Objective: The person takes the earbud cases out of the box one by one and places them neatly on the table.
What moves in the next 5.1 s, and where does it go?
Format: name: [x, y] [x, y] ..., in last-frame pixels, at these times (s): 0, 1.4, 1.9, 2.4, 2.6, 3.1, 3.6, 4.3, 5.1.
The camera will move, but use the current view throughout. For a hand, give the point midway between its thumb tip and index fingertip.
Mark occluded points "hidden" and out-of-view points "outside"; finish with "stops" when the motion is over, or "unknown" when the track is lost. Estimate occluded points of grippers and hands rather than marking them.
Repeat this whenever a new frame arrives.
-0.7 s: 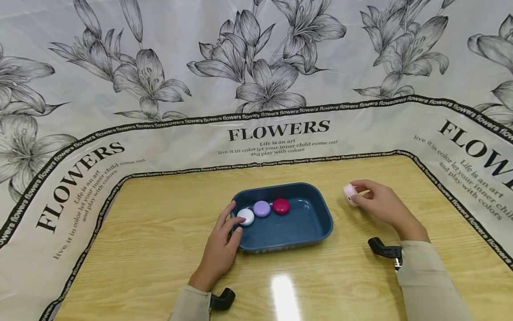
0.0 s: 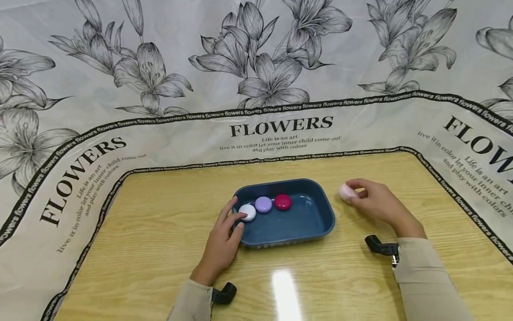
right hand: [352, 190] [351, 197] [353, 189] [355, 186] [357, 184] [363, 178] [366, 175] [372, 178] [354, 177]

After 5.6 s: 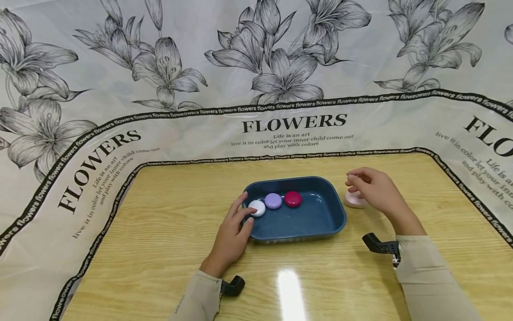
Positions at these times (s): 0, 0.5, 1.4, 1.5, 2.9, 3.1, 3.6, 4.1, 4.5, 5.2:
right hand: [354, 174] [343, 171] [320, 176] [318, 177] [295, 195] [293, 196] [296, 204] stops

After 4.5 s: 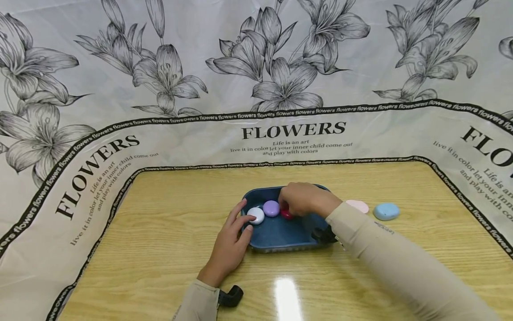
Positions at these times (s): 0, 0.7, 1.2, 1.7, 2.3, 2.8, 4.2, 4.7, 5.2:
magenta round earbud case: [286, 212] [286, 213] [287, 214] [293, 218] [290, 215] [292, 212] [312, 206] [322, 207] [334, 208]
right hand: [295, 211] [294, 212] [297, 214] [300, 216] [295, 216] [294, 210] [317, 202] [328, 203] [341, 204]

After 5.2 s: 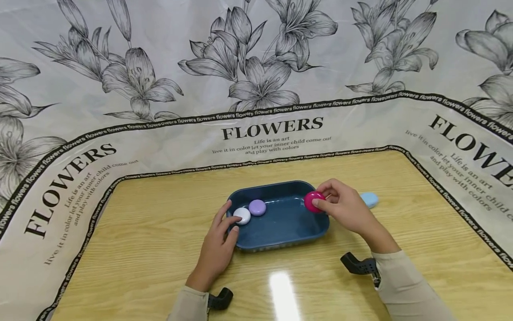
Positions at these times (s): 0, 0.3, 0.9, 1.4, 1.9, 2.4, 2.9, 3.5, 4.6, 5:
magenta round earbud case: [315, 202] [321, 200] [327, 199] [338, 197] [343, 200] [355, 198] [358, 203] [357, 208] [373, 214] [375, 215]
right hand: [322, 198] [328, 196] [335, 193] [344, 191] [350, 194] [362, 191] [365, 195] [363, 200] [375, 206] [377, 207]

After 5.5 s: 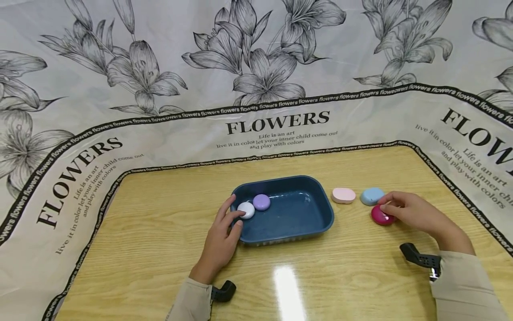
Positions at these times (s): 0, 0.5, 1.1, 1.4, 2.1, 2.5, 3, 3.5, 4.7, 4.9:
right hand: [385, 205] [385, 204] [388, 204] [390, 203] [395, 201] [396, 192] [388, 188] [388, 187] [344, 186] [337, 185]

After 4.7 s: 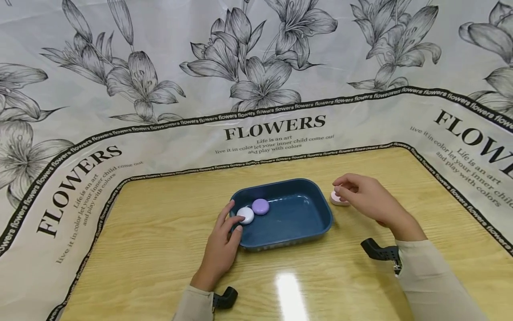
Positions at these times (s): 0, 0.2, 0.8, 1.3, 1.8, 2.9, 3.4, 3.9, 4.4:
right hand: [341, 187] [335, 187] [309, 182] [292, 185] [284, 188] [266, 198] [261, 202] [262, 207] [266, 211]

